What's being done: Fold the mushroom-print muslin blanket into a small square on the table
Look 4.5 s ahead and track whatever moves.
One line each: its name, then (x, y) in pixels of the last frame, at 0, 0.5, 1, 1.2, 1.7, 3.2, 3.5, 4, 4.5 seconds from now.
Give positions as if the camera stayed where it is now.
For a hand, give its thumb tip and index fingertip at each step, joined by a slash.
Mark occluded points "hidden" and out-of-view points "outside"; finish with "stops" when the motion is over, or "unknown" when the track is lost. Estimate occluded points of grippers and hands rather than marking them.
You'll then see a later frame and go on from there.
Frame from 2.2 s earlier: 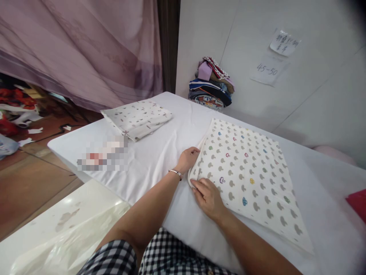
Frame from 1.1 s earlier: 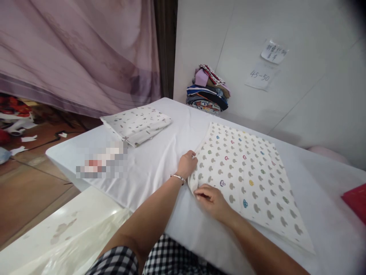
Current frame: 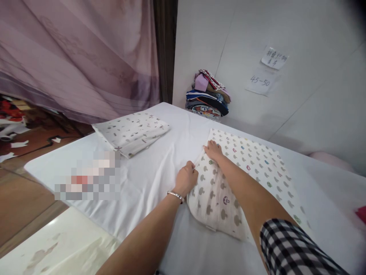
mushroom-print muslin blanket: (245, 177) (245, 184) (245, 187) (251, 192) (256, 198) (257, 195) stops
left hand: (193, 171)/(194, 168) (192, 170)/(193, 166) (192, 170)/(192, 168) (193, 174)/(190, 170) (195, 194)/(189, 177) (190, 186)/(192, 182) (191, 188)/(191, 180) (191, 189)/(190, 185) (191, 189)/(192, 187)
right hand: (204, 146)/(207, 144) (218, 201)/(215, 185) (290, 236)/(287, 221) (242, 234)/(238, 211) (240, 252)/(234, 224) (192, 188)/(192, 190) (197, 189)/(195, 190) stops

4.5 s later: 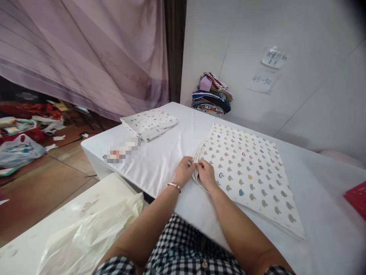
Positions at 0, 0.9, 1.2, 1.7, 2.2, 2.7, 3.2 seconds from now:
right hand: (198, 164)/(196, 165) (197, 162)/(197, 167) (198, 162)/(198, 167) (199, 163)/(199, 168) (198, 163)/(198, 168) (199, 162)/(201, 168) (209, 159)/(213, 163)

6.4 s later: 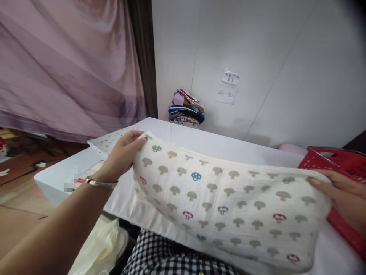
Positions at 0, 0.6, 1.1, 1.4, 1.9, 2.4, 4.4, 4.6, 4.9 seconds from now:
mushroom-print muslin blanket: (220, 202) (214, 208) (221, 207) (232, 190) (222, 199) (221, 205) (196, 193) (195, 191) (205, 147)
left hand: (149, 139)/(147, 137) (189, 137)/(186, 140) (228, 151)/(223, 150) (232, 153)/(228, 156) (227, 166)/(219, 152) (209, 165)/(210, 160) unknown

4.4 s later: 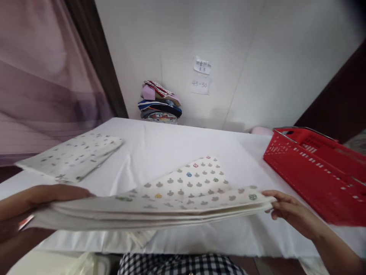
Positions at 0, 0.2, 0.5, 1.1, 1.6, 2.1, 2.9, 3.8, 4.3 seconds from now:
mushroom-print muslin blanket: (180, 197) (178, 195) (182, 146) (194, 146) (194, 165) (194, 169) stops
right hand: (272, 202)/(262, 194) (259, 182)/(254, 183) (245, 115)/(247, 117) (244, 156)/(246, 156) (243, 195)/(244, 193) (221, 196)/(217, 195) (187, 194)/(184, 195) (186, 197)/(181, 197) (186, 197)/(181, 196)

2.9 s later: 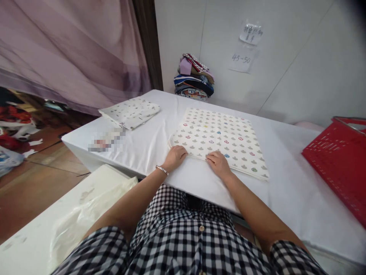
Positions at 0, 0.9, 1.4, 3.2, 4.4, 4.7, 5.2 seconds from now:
left hand: (187, 153)/(188, 155) (167, 144)/(167, 147) (172, 143)/(168, 146) (169, 143)/(169, 147) (170, 142)/(168, 144) (170, 141)/(169, 145) (170, 146)/(169, 151)
right hand: (208, 159)/(205, 159) (207, 161)/(202, 160) (207, 161)/(202, 159) (207, 161)/(203, 159) (192, 154)/(189, 151) (173, 147)/(171, 143) (175, 147)/(171, 145)

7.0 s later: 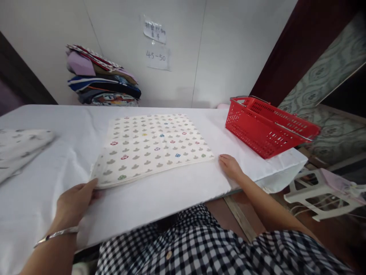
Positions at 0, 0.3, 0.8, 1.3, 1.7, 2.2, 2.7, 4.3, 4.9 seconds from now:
left hand: (98, 179)/(100, 191) (102, 180)/(94, 189) (151, 171)/(151, 169) (161, 169)/(162, 170) (162, 171)/(162, 172) (161, 171)/(162, 169) (158, 169)/(159, 171) (156, 172)/(159, 170) (155, 167)/(158, 167)
right hand: (220, 161)/(216, 160) (216, 162)/(211, 161) (198, 162)/(195, 163) (195, 160)/(193, 164) (196, 163)/(194, 165) (196, 164)/(192, 165) (196, 162)/(191, 163) (197, 162)/(192, 163) (196, 160)/(192, 159)

